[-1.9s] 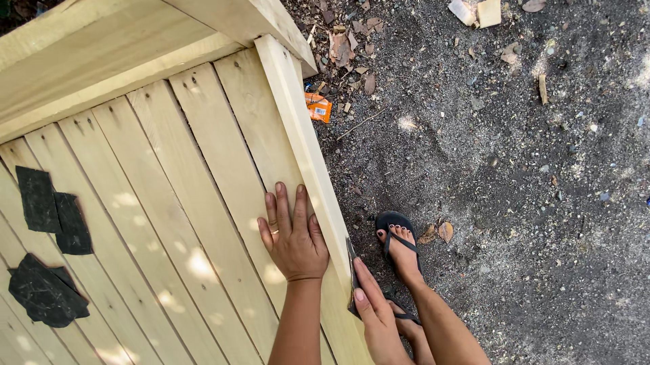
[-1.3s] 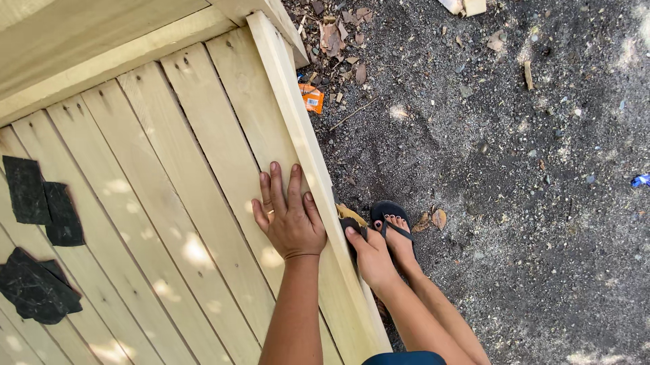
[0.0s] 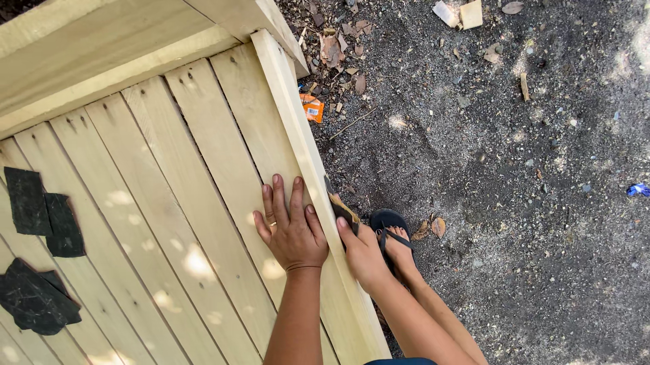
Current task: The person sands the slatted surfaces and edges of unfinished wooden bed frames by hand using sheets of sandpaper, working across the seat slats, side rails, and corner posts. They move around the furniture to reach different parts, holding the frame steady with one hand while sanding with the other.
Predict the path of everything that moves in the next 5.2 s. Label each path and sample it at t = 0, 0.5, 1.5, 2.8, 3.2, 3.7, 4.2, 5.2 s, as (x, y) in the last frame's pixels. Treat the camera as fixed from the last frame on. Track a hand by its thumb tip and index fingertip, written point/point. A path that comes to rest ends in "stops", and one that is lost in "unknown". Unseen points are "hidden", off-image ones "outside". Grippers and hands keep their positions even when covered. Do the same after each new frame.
folded black sandpaper with tan backing: (344, 214) (355, 238) (378, 276) (348, 180) (350, 177) (349, 179) (349, 177) (350, 169)
left hand: (307, 207)/(297, 178) (309, 206)/(299, 178) (310, 187)/(300, 155) (350, 241)/(347, 241) (355, 248)/(354, 241) (346, 244)/(348, 238) (328, 244)/(330, 234) (357, 247)/(351, 247)
right hand: (344, 232)/(339, 224) (347, 217)/(348, 221) (360, 225)/(359, 216) (330, 175)/(331, 188) (331, 171)/(334, 182) (329, 173)/(330, 181) (330, 173)/(330, 178) (331, 165)/(333, 167)

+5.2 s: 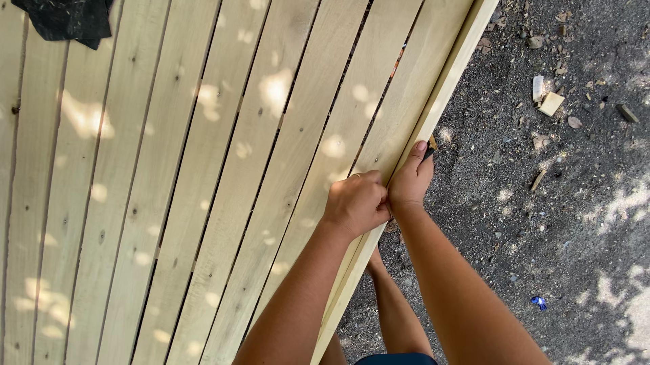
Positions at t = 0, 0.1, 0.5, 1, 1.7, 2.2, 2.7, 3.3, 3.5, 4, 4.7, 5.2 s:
folded black sandpaper with tan backing: (430, 149) (430, 149) (429, 150) (434, 142) (394, 187) (416, 154) (428, 145) (401, 150) (426, 94) (369, 123) (364, 129) (381, 88)
left hand: (383, 210)/(378, 207) (385, 210)/(381, 204) (366, 172)/(369, 158) (385, 196)/(381, 199) (336, 216)/(322, 198) (345, 226)/(329, 198) (348, 221)/(328, 192) (339, 217)/(321, 191) (333, 217)/(316, 193) (321, 217)/(306, 196) (319, 213)/(304, 193) (321, 211)/(305, 193)
right hand: (427, 134)/(410, 139) (426, 133)/(410, 137) (424, 136)/(410, 134) (432, 128)/(414, 129) (387, 210)/(372, 186) (404, 188)/(386, 174) (407, 173)/(391, 159) (394, 180)/(375, 166) (401, 140)/(385, 127) (389, 151)/(358, 142) (381, 154)/(365, 148) (396, 108)/(390, 101)

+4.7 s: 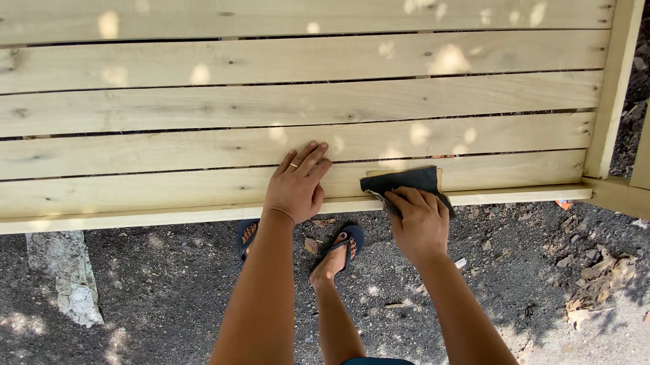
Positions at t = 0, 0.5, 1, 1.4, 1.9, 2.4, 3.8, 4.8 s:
folded black sandpaper with tan backing: (406, 188) (440, 185) (444, 184) (417, 186) (390, 189) (412, 186) (505, 201) (492, 237)
left hand: (315, 182)/(327, 161) (317, 183)/(329, 162) (404, 199)/(398, 199) (377, 194)/(369, 191) (342, 217)/(330, 167) (338, 215)/(331, 163) (319, 223)/(320, 174) (476, 183)/(498, 163)
right hand: (393, 210)/(390, 195) (430, 204)/(432, 196) (429, 211)/(435, 184) (399, 212)/(401, 196) (386, 210)/(386, 194) (399, 208)/(399, 197) (472, 226)/(485, 203) (493, 230)/(469, 210)

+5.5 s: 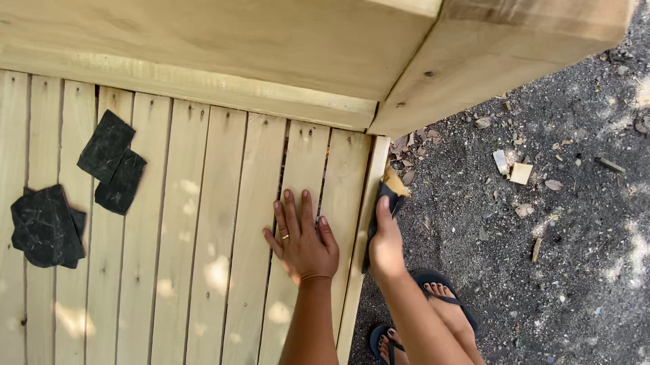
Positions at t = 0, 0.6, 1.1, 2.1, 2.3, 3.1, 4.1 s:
folded black sandpaper with tan backing: (390, 198) (373, 203) (379, 179) (382, 170) (381, 192) (376, 183) (370, 218)
left hand: (320, 219)/(305, 192) (311, 232)/(295, 205) (310, 237)/(292, 207) stops
right hand: (386, 202)/(371, 198) (371, 201)/(355, 200) (373, 177)/(358, 178) (374, 170)/(371, 154) (373, 173)/(367, 164) (371, 184)/(367, 163) (373, 191)/(367, 177)

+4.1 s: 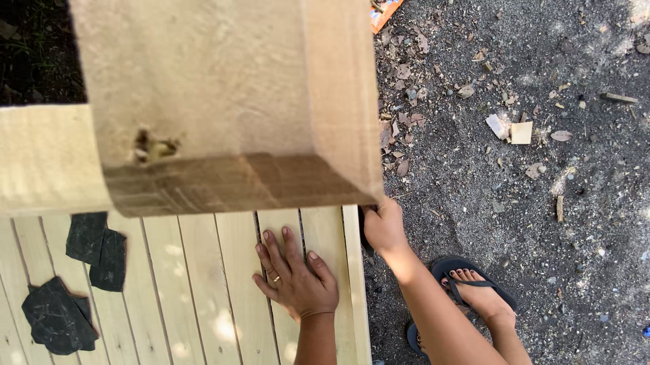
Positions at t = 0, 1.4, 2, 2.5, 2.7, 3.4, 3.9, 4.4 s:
folded black sandpaper with tan backing: (365, 218) hidden (416, 156) (365, 90) (314, 37) (356, 127) (352, 117) (337, 54)
left hand: (311, 254)/(284, 229) (317, 261)/(293, 248) (311, 254)/(289, 238) (174, 173)/(138, 131) outside outside/(241, 14) (110, 46)/outside (322, 169)/(311, 178)
right hand: (360, 189)/(351, 176) (360, 248)/(351, 239) (420, 182)/(391, 159) (367, 122)/(336, 93) (349, 126)/(312, 76) (350, 126)/(318, 129) (361, 89)/(331, 101) (336, 61)/(300, 65)

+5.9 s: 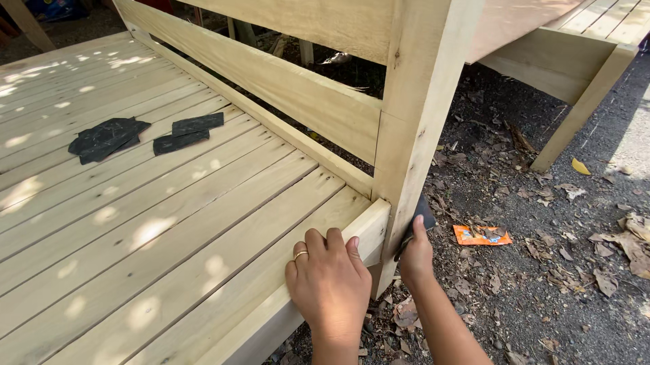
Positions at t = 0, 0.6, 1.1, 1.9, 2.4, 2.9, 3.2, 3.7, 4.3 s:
folded black sandpaper with tan backing: (421, 218) (397, 234) (395, 216) (397, 235) (397, 227) (397, 228) (399, 226) (403, 234) (416, 242)
left hand: (351, 240)/(335, 246) (394, 212)/(355, 211) (394, 211)/(355, 210) (384, 233)/(356, 207) (383, 233)/(356, 213) (385, 233)/(357, 209) (383, 233)/(356, 211) (390, 241)/(394, 227) (396, 228)/(388, 222)
right hand: (420, 216)/(399, 213) (397, 233)/(377, 229) (394, 226)/(367, 227) (398, 225)/(376, 225) (399, 233)/(373, 232) (399, 225)/(385, 216) (400, 218)/(382, 211) (421, 232)/(399, 225) (434, 237)/(411, 231)

